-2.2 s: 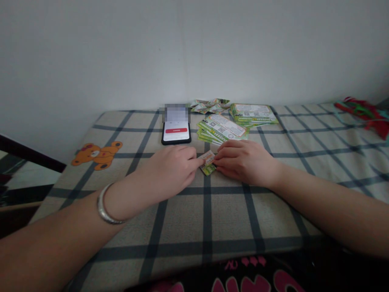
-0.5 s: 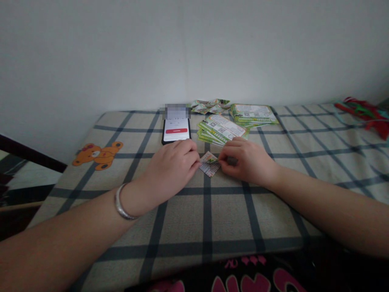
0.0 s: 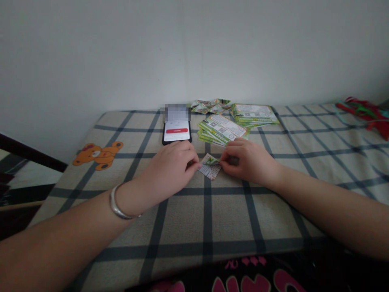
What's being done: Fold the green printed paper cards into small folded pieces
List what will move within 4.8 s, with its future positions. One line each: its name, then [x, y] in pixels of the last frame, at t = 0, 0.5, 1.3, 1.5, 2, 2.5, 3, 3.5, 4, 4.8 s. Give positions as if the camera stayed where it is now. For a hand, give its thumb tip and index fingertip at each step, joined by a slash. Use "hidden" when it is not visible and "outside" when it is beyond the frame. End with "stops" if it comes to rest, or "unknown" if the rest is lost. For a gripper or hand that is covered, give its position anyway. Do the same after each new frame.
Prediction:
left hand: [199, 165]/[195, 166] [200, 165]/[194, 167] [202, 160]/[195, 165] [202, 160]/[196, 166] [201, 162]/[201, 158] [202, 162]/[201, 160] [200, 161]/[199, 160] [198, 162]/[198, 161] [194, 166]/[201, 167] [192, 169]/[198, 172]
right hand: [223, 162]/[225, 165] [222, 164]/[229, 166] [215, 159]/[215, 156] [215, 161]/[215, 161] [213, 164]/[213, 163] [213, 165]/[213, 164] [211, 165]/[212, 167] [216, 167]/[211, 167] [219, 166]/[211, 167] [219, 167]/[207, 167]

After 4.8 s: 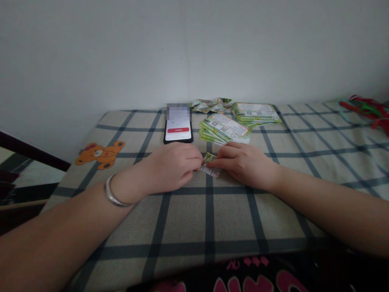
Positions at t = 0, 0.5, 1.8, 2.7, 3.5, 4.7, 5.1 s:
small folded green and white printed paper: [210, 166] [212, 166] [214, 169] [216, 168] [215, 168] [211, 168] [213, 156]
left hand: [193, 168]/[199, 172] [198, 168]/[206, 167] [203, 172]/[209, 166] [203, 173]/[211, 173] [199, 172]/[207, 176] [204, 162]/[206, 159] [203, 157]/[204, 157]
right hand: [220, 166]/[208, 166] [222, 164]/[215, 165] [224, 166]/[221, 165] [226, 168]/[226, 169] [230, 163]/[224, 165] [223, 161]/[223, 161] [224, 159]/[222, 159]

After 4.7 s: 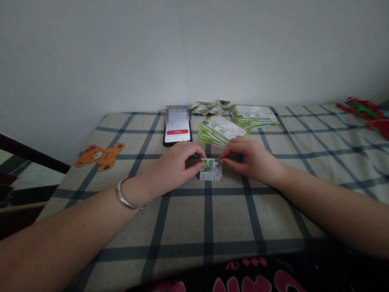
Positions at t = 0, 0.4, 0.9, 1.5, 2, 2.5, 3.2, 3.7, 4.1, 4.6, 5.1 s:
small folded green and white printed paper: [211, 170] [212, 158] [212, 167] [209, 168] [210, 168] [211, 168] [211, 162] [210, 162] stops
left hand: [204, 163]/[205, 160] [203, 159]/[204, 159] [201, 169]/[207, 172] [194, 165]/[204, 171] [204, 178]/[204, 167] [203, 171]/[201, 168] [201, 167]/[198, 170] [203, 164]/[195, 169] [204, 163]/[197, 167] [204, 164]/[201, 162] [202, 165]/[202, 162]
right hand: [222, 162]/[222, 162] [223, 161]/[221, 161] [222, 176]/[215, 165] [224, 173]/[217, 165] [223, 178]/[215, 164] [223, 171]/[218, 169] [222, 165]/[221, 168] [221, 162]/[218, 162] [220, 163]/[213, 162] [216, 165]/[212, 165] [216, 164]/[212, 163]

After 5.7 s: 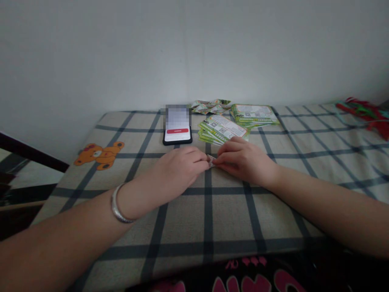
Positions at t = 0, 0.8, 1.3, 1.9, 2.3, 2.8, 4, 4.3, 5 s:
left hand: [203, 170]/[208, 169] [196, 173]/[210, 167] [191, 176]/[207, 168] [190, 177]/[204, 171] [189, 177]/[202, 172] [200, 172]/[202, 170] [205, 163]/[206, 158] [207, 159]/[207, 157] [208, 163]/[209, 154]
right hand: [218, 166]/[215, 165] [220, 170]/[214, 168] [219, 170]/[215, 169] [224, 168]/[221, 171] [229, 167]/[223, 170] unknown

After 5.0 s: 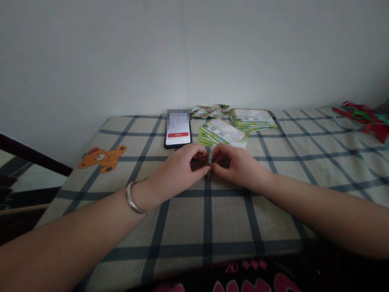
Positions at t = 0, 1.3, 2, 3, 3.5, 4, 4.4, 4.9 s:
small folded green and white printed paper: [210, 160] [209, 168] [208, 171] [208, 167] stops
left hand: [207, 166]/[207, 158] [203, 168]/[207, 164] [203, 171]/[207, 171] [204, 173]/[203, 165] [205, 171]/[205, 162] [207, 172]/[206, 164] [205, 168]/[206, 166] [205, 168]/[203, 168]
right hand: [213, 167]/[213, 162] [219, 165]/[211, 163] [218, 169]/[209, 169] [211, 176]/[208, 161] [212, 173]/[207, 159] [211, 169]/[208, 162] [211, 169]/[211, 164] [213, 166]/[213, 167]

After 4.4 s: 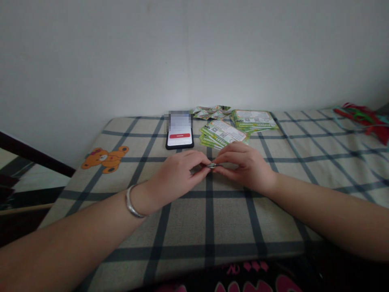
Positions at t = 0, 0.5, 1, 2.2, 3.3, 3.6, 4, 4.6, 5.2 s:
small folded green and white printed paper: [212, 165] [213, 166] [214, 166] [214, 168] [212, 161] [212, 161] [210, 158] [214, 165] [211, 158]
left hand: [208, 169]/[209, 167] [208, 170]/[206, 170] [210, 170]/[206, 169] [214, 171]/[203, 175] [215, 165]/[211, 158] [211, 161]/[212, 152] [207, 162]/[208, 154] [211, 168]/[212, 168] [202, 164]/[206, 165]
right hand: [214, 170]/[214, 166] [216, 168]/[216, 169] [217, 167]/[219, 169] [216, 169]/[217, 170] [221, 164]/[218, 163] [219, 164]/[215, 161] [216, 163]/[215, 157] [216, 168]/[216, 168] [218, 167]/[216, 167]

